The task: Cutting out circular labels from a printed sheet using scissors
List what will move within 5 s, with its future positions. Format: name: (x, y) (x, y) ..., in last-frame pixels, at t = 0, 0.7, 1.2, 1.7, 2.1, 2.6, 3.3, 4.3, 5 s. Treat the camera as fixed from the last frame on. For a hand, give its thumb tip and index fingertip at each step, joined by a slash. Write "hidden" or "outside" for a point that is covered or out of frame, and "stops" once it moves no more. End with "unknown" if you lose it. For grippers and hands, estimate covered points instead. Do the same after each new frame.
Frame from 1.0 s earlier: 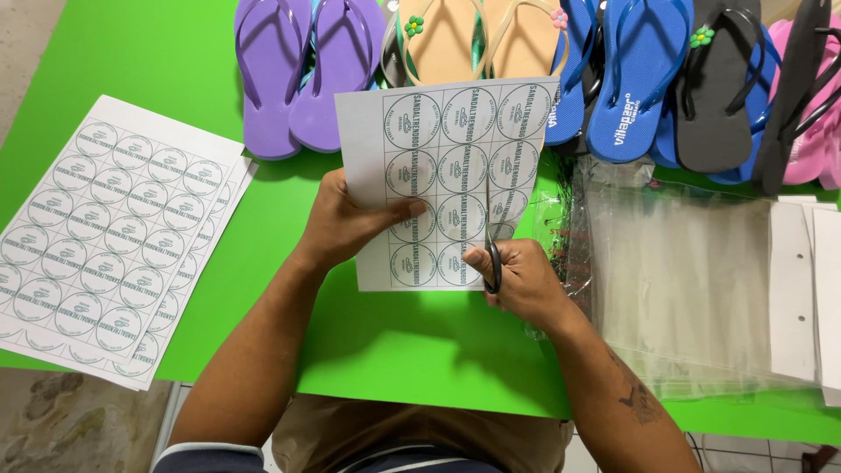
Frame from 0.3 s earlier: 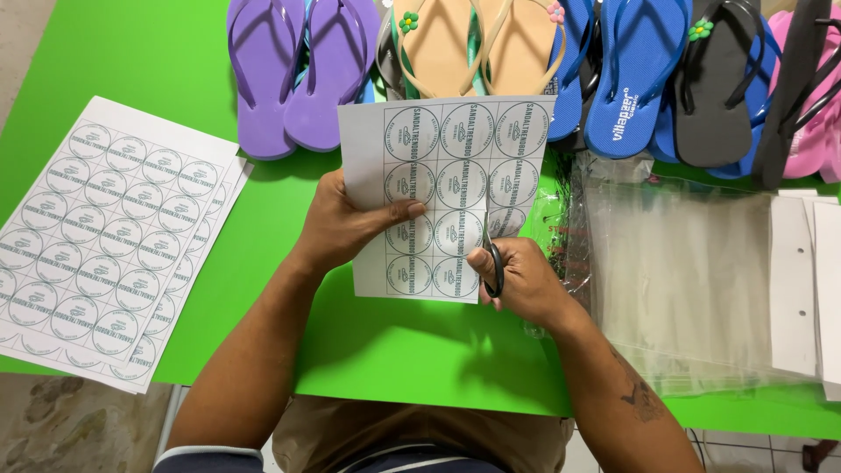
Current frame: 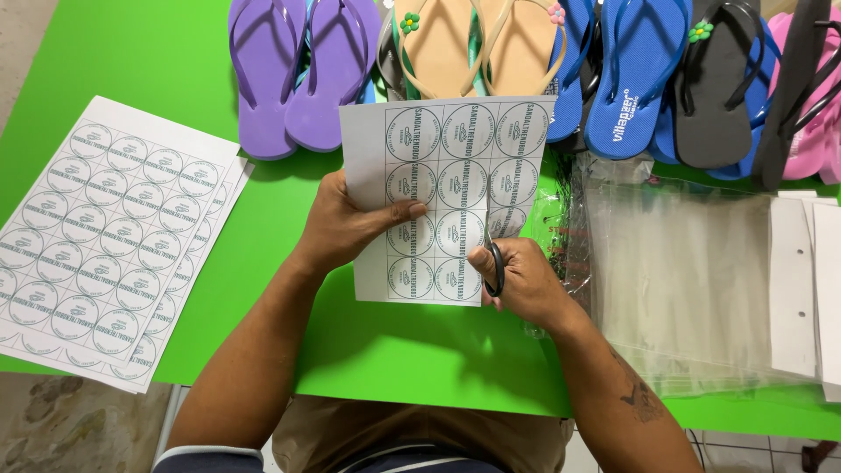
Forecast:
printed sheet of circular labels: (445, 201) (444, 200) (450, 211) (450, 211) (450, 211) (450, 210) (445, 235) (446, 232) (449, 241)

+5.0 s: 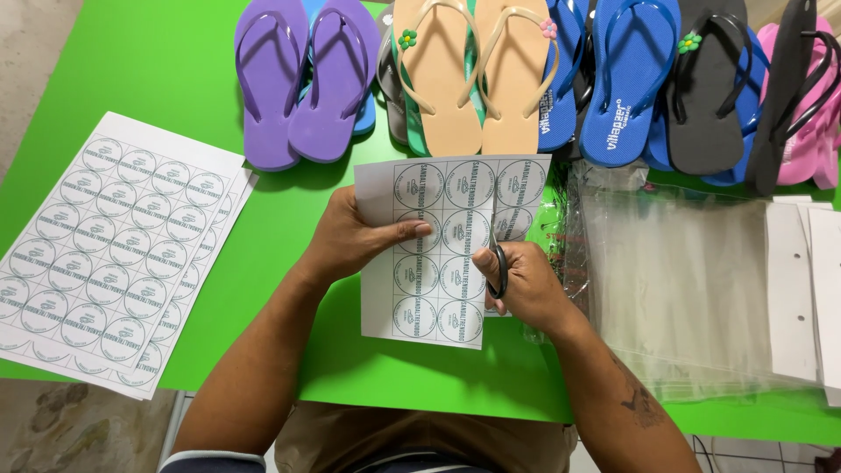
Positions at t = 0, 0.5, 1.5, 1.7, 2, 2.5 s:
printed sheet of circular labels: (447, 247) (446, 246) (451, 256) (451, 256) (450, 255) (453, 266)
left hand: (431, 226)/(423, 209) (431, 227)/(424, 209) (436, 234)/(429, 220) (436, 233)/(428, 220) (436, 232)/(429, 218) (440, 242)/(435, 228)

